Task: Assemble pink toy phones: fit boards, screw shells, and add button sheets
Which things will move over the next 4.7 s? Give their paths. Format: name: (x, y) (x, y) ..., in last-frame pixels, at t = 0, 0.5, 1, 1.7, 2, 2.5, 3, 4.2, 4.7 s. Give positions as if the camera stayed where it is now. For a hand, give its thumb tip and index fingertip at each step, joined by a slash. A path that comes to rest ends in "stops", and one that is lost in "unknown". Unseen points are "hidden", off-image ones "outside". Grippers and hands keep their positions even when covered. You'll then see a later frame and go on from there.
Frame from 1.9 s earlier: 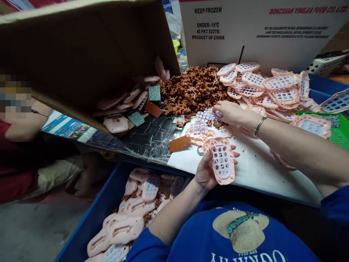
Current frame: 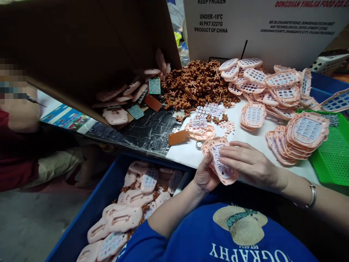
pink toy phone shell: (223, 161) (211, 155) (210, 154) (217, 154) (218, 154) (237, 129) (254, 109) stops
pink toy phone shell: hidden hidden hidden hidden hidden (220, 152) (218, 151) (218, 161) (214, 156)
white button sheet: (221, 160) (211, 153) (210, 152) (217, 153) (217, 152) (236, 128) (255, 108) (254, 111) (254, 111)
white button sheet: hidden hidden hidden hidden hidden hidden hidden (196, 119) (205, 125)
left hand: (210, 152)/(221, 146) (195, 145)/(210, 134) (195, 144)/(209, 134) (204, 147)/(218, 134) (204, 146)/(216, 134) (208, 137)/(218, 132) (205, 134)/(222, 132) (210, 143)/(227, 143) (197, 141)/(215, 137)
right hand: (234, 167)/(222, 159) (230, 135)/(227, 135) (227, 136)/(228, 140) (230, 172)/(222, 170) (229, 179)/(223, 173) (245, 150)/(237, 148) (246, 121)/(252, 125) (193, 126)/(198, 118) (215, 127)/(210, 126)

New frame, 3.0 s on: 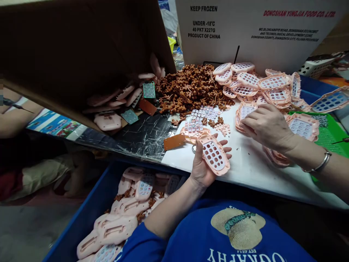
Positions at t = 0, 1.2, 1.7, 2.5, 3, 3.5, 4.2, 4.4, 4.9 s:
pink toy phone shell: (214, 155) (215, 165) (210, 160) (215, 160) (214, 160) (214, 157) (214, 156) (214, 157) (218, 152)
white button sheet: hidden (192, 123) (200, 130) (214, 158) (213, 159) (213, 156) (214, 156) (214, 157) (217, 151)
left hand: (201, 139)/(218, 136) (205, 148)/(223, 147) (192, 146)/(211, 141) (197, 145)/(216, 140) (197, 145)/(216, 139) (202, 161)/(208, 137) (198, 158)/(211, 139) (197, 154)/(212, 139) (197, 143)/(218, 134)
right hand: (241, 124)/(247, 128) (189, 130)/(194, 123) (211, 132)/(205, 130) (234, 149)/(226, 143) (224, 131)/(225, 134) (225, 162)/(222, 161) (230, 166)/(225, 165) (232, 173)/(223, 171) (238, 173)/(231, 170)

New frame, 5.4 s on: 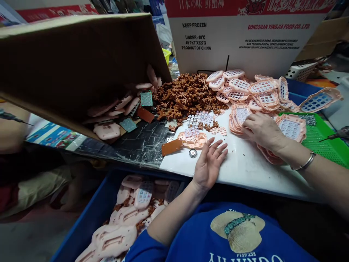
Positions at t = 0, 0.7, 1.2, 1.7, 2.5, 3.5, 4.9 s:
pink toy phone shell: hidden (238, 84) (211, 112) (208, 129) (210, 142) hidden hidden
pink toy phone shell: hidden hidden hidden hidden (256, 83) (219, 203) (208, 173)
left hand: (206, 143)/(214, 139) (220, 144)/(224, 142) (208, 118)/(204, 112) (209, 127)/(206, 117) (208, 132)/(214, 127) (208, 198)/(232, 171) (205, 179)/(216, 155)
right hand: (242, 126)/(246, 127) (237, 89)/(240, 81) (212, 100)/(213, 107) unknown

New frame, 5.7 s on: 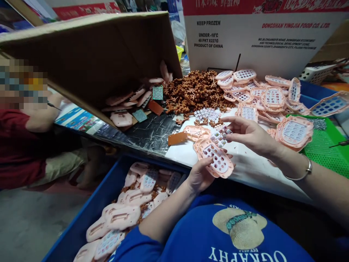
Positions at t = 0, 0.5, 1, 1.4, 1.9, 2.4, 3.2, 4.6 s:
pink toy phone shell: (215, 158) (220, 159) (214, 160) (211, 155) (208, 155) (214, 151) (210, 152) (249, 110)
white button sheet: (220, 135) (217, 152) (213, 158) (210, 154) (207, 153) (213, 150) (210, 152) (249, 109)
left hand: (212, 158)/(219, 143) (212, 158)/(223, 146) (212, 169)/(219, 148) (200, 158)/(211, 140) (197, 155)/(210, 140) (212, 158)/(220, 142) (208, 162)/(220, 146) (200, 145)/(225, 137)
right hand: (225, 138)/(220, 122) (228, 158)/(219, 154) (229, 177)/(215, 173) (224, 131)/(223, 133) (220, 133)/(218, 134) (229, 160)/(220, 156) (230, 172)/(222, 167) (249, 118)/(248, 123)

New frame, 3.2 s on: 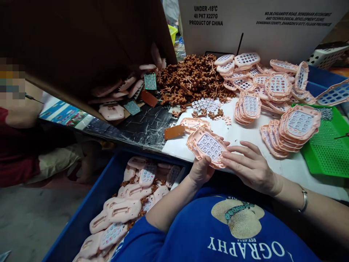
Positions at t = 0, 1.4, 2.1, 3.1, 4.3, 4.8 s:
pink toy phone shell: hidden (215, 145) (199, 147) (200, 144) (225, 156) (219, 152)
pink toy phone shell: (210, 147) (252, 100) stops
white button sheet: (210, 147) (253, 99) stops
white button sheet: (200, 106) (200, 106) (199, 103) (199, 103) (227, 149) (218, 153)
left hand: (207, 158)/(220, 140) (199, 140)/(225, 130) (179, 142)/(208, 130) (184, 141)/(209, 132) (206, 146)/(238, 148) (207, 142)/(226, 134)
right hand: (231, 167)/(223, 162) (252, 109)/(250, 114) (213, 110)/(214, 113) (211, 102)/(210, 107) (228, 146)/(221, 145) (230, 161)/(215, 149)

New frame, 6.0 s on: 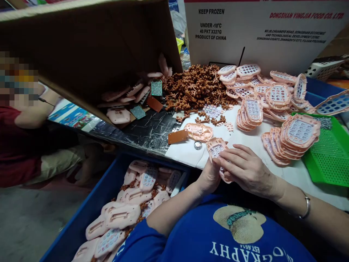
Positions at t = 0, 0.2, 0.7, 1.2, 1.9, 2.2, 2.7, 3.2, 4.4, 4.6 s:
pink toy phone shell: (220, 156) (214, 156) (206, 153) (206, 150) (211, 149) (211, 150) (216, 149) (257, 103) (259, 111) (259, 111)
white button sheet: (218, 152) (213, 154) (205, 151) (206, 149) (211, 148) (211, 149) (216, 148) (257, 102) (259, 111) (259, 111)
left hand: (213, 159)/(229, 144) (205, 160)/(222, 141) (193, 153)/(215, 142) (185, 146)/(215, 138) (196, 155)/(220, 140) (193, 149)/(222, 142) (199, 140)/(223, 137) (213, 134)/(227, 133) (220, 136)/(230, 136) (226, 138)/(232, 135)
right hand: (227, 173)/(215, 163) (236, 148)/(227, 142) (228, 143)/(225, 143) (229, 140)/(228, 142) (226, 165)/(219, 162) (231, 169)/(220, 166) (234, 168)/(224, 166) (262, 117)/(256, 119) (281, 96)/(284, 96) (290, 96)/(285, 90)

